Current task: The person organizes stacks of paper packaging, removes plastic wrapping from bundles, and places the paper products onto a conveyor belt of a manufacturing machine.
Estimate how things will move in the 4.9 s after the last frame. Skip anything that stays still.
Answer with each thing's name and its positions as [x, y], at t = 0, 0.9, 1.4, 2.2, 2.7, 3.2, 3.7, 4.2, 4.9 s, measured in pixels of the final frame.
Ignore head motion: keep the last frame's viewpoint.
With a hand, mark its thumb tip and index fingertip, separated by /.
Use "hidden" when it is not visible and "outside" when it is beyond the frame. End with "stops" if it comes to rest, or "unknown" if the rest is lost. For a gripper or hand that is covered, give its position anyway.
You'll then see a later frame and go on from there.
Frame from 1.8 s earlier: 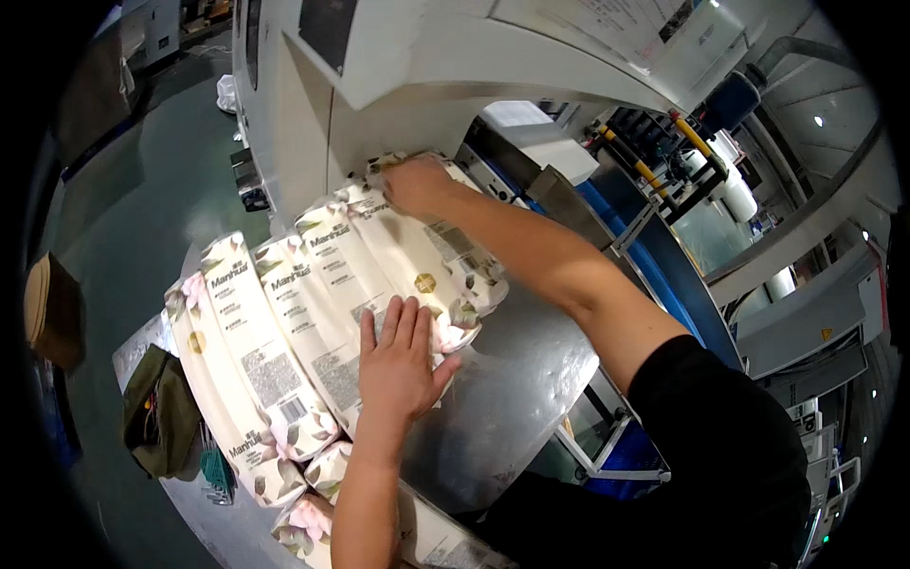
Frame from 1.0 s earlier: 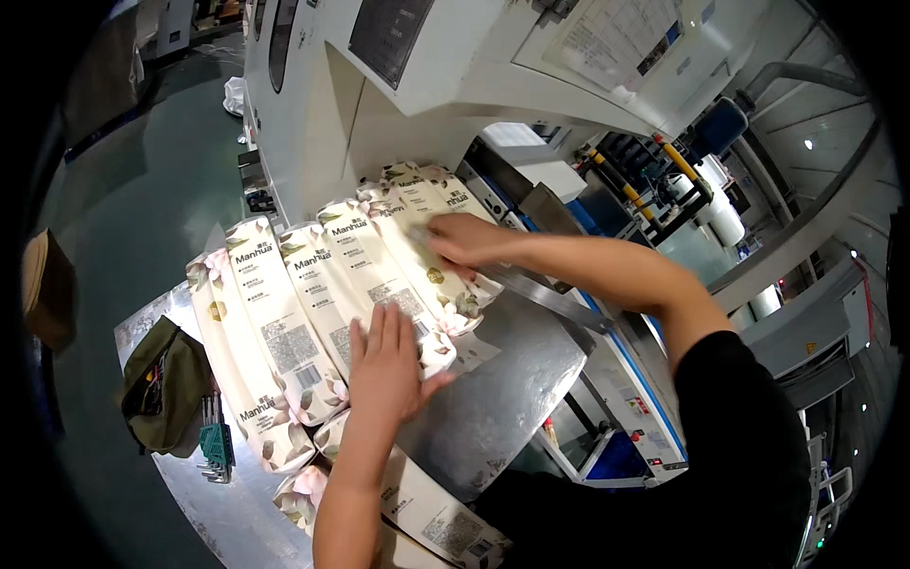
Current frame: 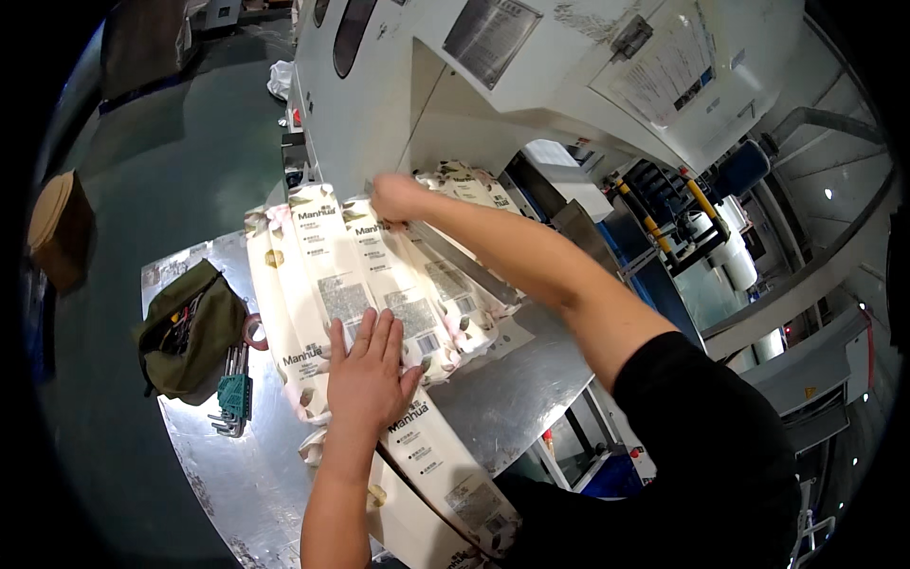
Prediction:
steel ruler: [444, 249] [381, 226] [528, 380] [514, 460] [545, 478] [498, 473] [510, 514] [523, 557] [384, 535]
left hand: [417, 367]/[394, 322] [369, 378]/[349, 336] [349, 366]/[327, 320] [307, 377]/[286, 360] [405, 458]/[403, 434] [404, 456]/[397, 422] [406, 446]/[391, 401] [358, 464]/[330, 421] [339, 452]/[308, 417]
right hand: [375, 207]/[388, 216] [319, 193]/[327, 206] [411, 360]/[421, 365] [404, 442]/[413, 441] [467, 442]/[469, 442] [458, 434]/[458, 429] [439, 447]/[444, 440] [475, 529]/[476, 516] outside

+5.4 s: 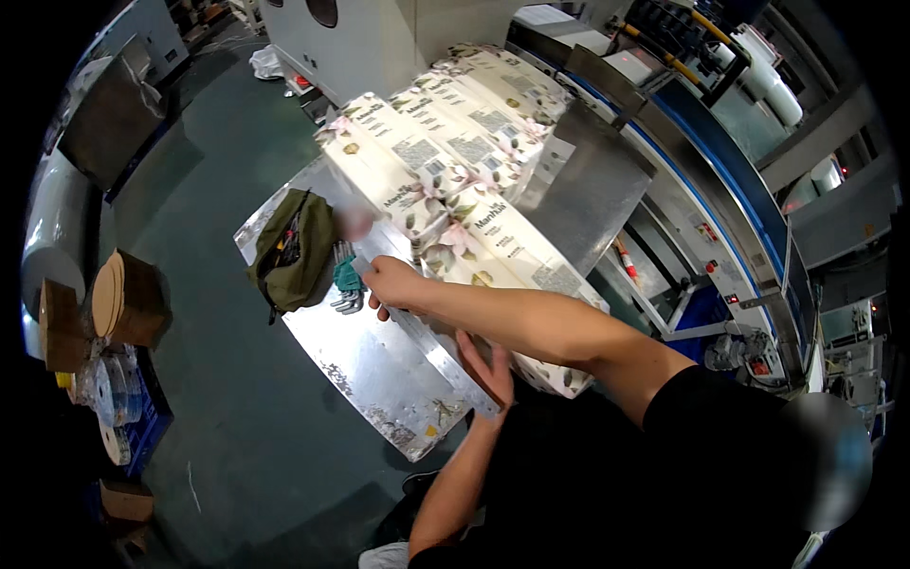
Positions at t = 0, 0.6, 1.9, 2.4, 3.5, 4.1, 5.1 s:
floral Manhua tissue pack wrapper: [526, 256] [526, 256] [579, 230] [621, 203] [599, 202] [613, 211] [606, 205]
white tissue stack: hidden hidden hidden [622, 210] [595, 201] [596, 211] [590, 225]
left hand: [498, 344]/[462, 327] [518, 334]/[483, 307] [589, 248]/[590, 264] [629, 241]/[637, 253] [605, 230]/[598, 252] [576, 260]/[553, 253] [636, 243]/[623, 251]
right hand: [365, 275]/[367, 282] [767, 328]/[770, 308] [614, 242]/[619, 236] [624, 180]/[622, 175] [573, 185]/[559, 183] [553, 201]/[544, 214] [631, 188]/[625, 196]

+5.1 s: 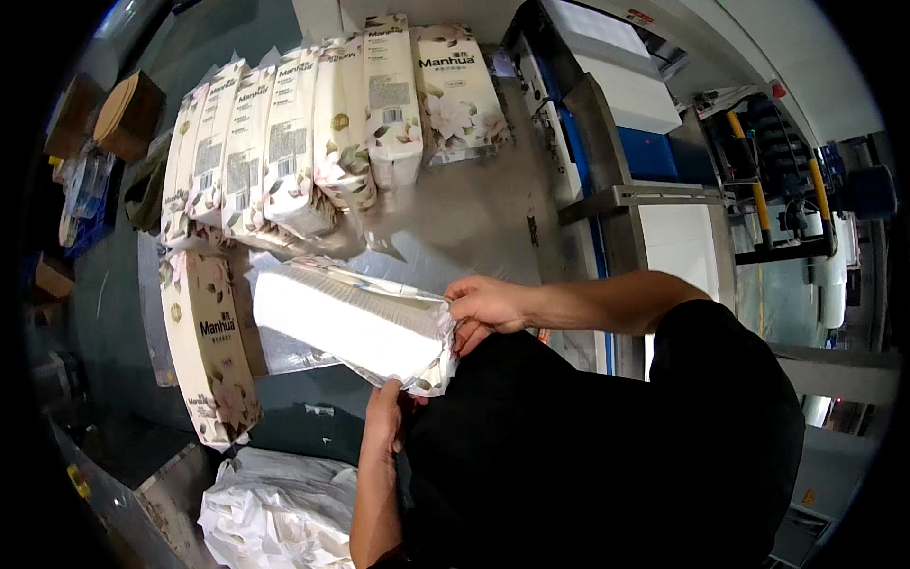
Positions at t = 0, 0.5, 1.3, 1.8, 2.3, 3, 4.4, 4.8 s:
floral Manhua tissue pack wrapper: [377, 316] [372, 315] [371, 290] [362, 295] [386, 286] [397, 267] [201, 297] [201, 297]
white tissue stack: [350, 321] [350, 324] [349, 320] [354, 346] [389, 341] [408, 329] [400, 314] [387, 305]
left hand: [400, 380]/[399, 370] [401, 388]/[415, 390] [396, 347]/[391, 339] [271, 335]/[258, 332] [307, 275]/[295, 295] [322, 279]/[301, 298] [326, 277]/[299, 290] [312, 274]/[284, 285]
right hand: [448, 316]/[442, 317] [446, 307]/[432, 309] [433, 317]/[428, 309] [446, 339]/[429, 321] [464, 319]/[436, 297] [474, 245]/[460, 238] [488, 314]/[495, 317] [470, 314]/[466, 299]

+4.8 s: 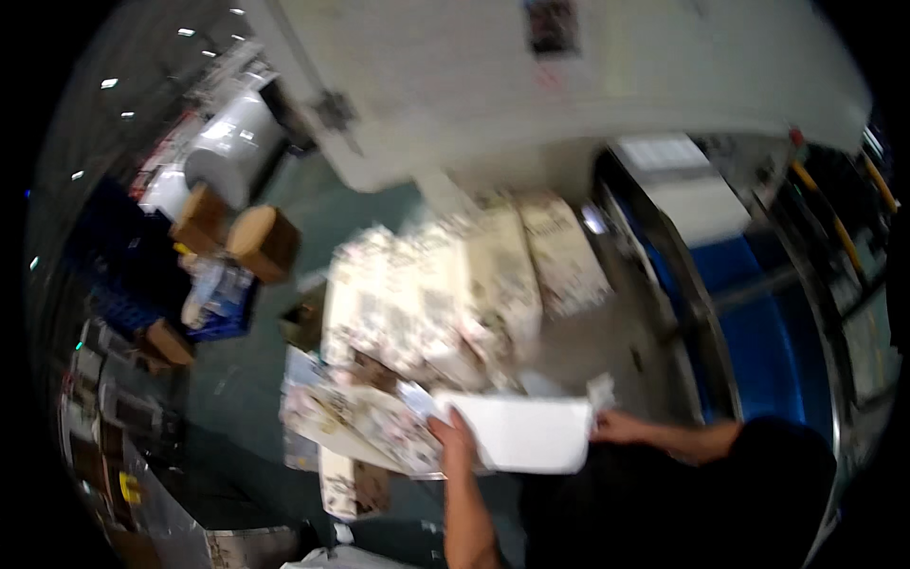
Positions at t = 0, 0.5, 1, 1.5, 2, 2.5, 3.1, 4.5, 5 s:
white tissue stack: [515, 432] [509, 429] [503, 430] [507, 432] [515, 431] [529, 422] [538, 429] [501, 440] [504, 444]
loose white tissue sheet: [600, 394] [595, 390] [605, 410] [609, 313] [596, 327] stops
left hand: [452, 406]/[427, 414] [435, 411]/[408, 415] [435, 415]/[417, 419] [436, 416]/[416, 419] [433, 420]/[414, 424] [465, 456]/[441, 431] [442, 470]/[414, 449] [452, 432]/[417, 410] [451, 433]/[423, 414]
right hand: [586, 437]/[584, 426] [583, 430]/[592, 408] [609, 411]/[609, 403] [620, 346]/[631, 333] [587, 429]/[591, 414] [592, 442]/[609, 408] [606, 459]/[636, 399] [588, 444]/[596, 436] [610, 353]/[606, 314]

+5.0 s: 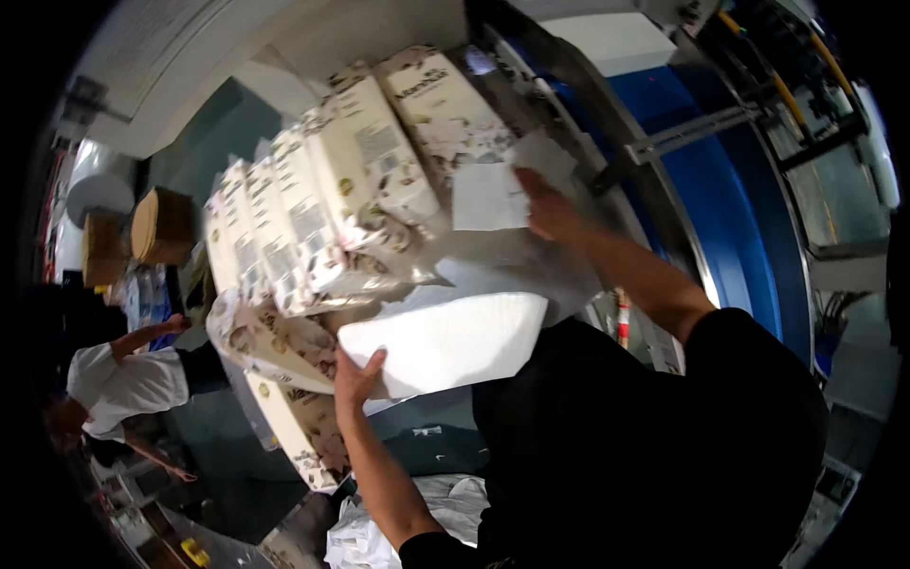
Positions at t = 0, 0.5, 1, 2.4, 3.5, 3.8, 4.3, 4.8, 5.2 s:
white tissue stack: [444, 343] [446, 335] [460, 319] [472, 309] [682, 297] [755, 275] [738, 287] [730, 281] [741, 329]
left hand: [383, 352]/[349, 339] [376, 347]/[356, 340] [420, 375]/[366, 348] [431, 366]/[383, 335] [637, 326]/[642, 213] [733, 219]/[723, 147] [709, 225]/[702, 186] [743, 235]/[731, 199] [759, 303]/[773, 283]
right hand: [533, 212]/[517, 168] [516, 327]/[517, 313] [544, 323]/[544, 287] [553, 312]/[549, 283] [704, 363]/[730, 325] [770, 330]/[778, 308] [754, 334]/[770, 323] [743, 338]/[723, 334] [717, 384]/[697, 381]

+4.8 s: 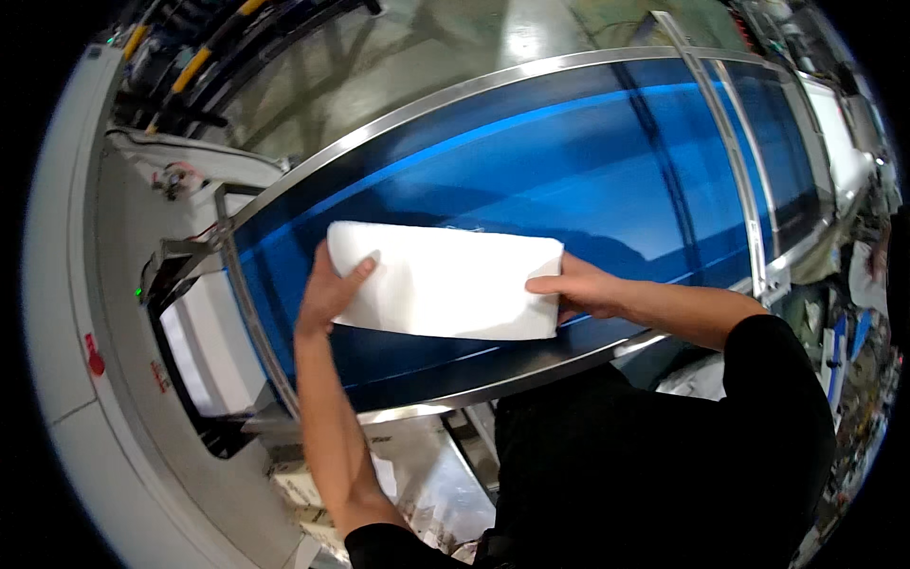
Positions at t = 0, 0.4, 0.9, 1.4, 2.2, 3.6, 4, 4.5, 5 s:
floral Manhua tissue pack with gold emblem: outside outside outside outside outside [466, 505] [474, 514] [475, 525] [467, 520]
white tissue stack: [444, 282] [524, 237] [585, 202] [664, 178] hidden hidden hidden hidden hidden
left hand: [378, 261]/[342, 236] [490, 189]/[468, 130] [455, 230]/[441, 203] [431, 470]/[417, 470] outside [464, 526]/[484, 516] [480, 531]/[498, 527] [487, 521]/[511, 513] [515, 519]/[534, 521]
right hand: [527, 285]/[530, 253] [582, 328]/[582, 306] [553, 207]/[556, 142] [612, 108]/[611, 75] [475, 553]/[469, 548] [460, 515]/[451, 499] [460, 521]/[455, 509] [470, 525]/[456, 509] [420, 502]/[414, 488]

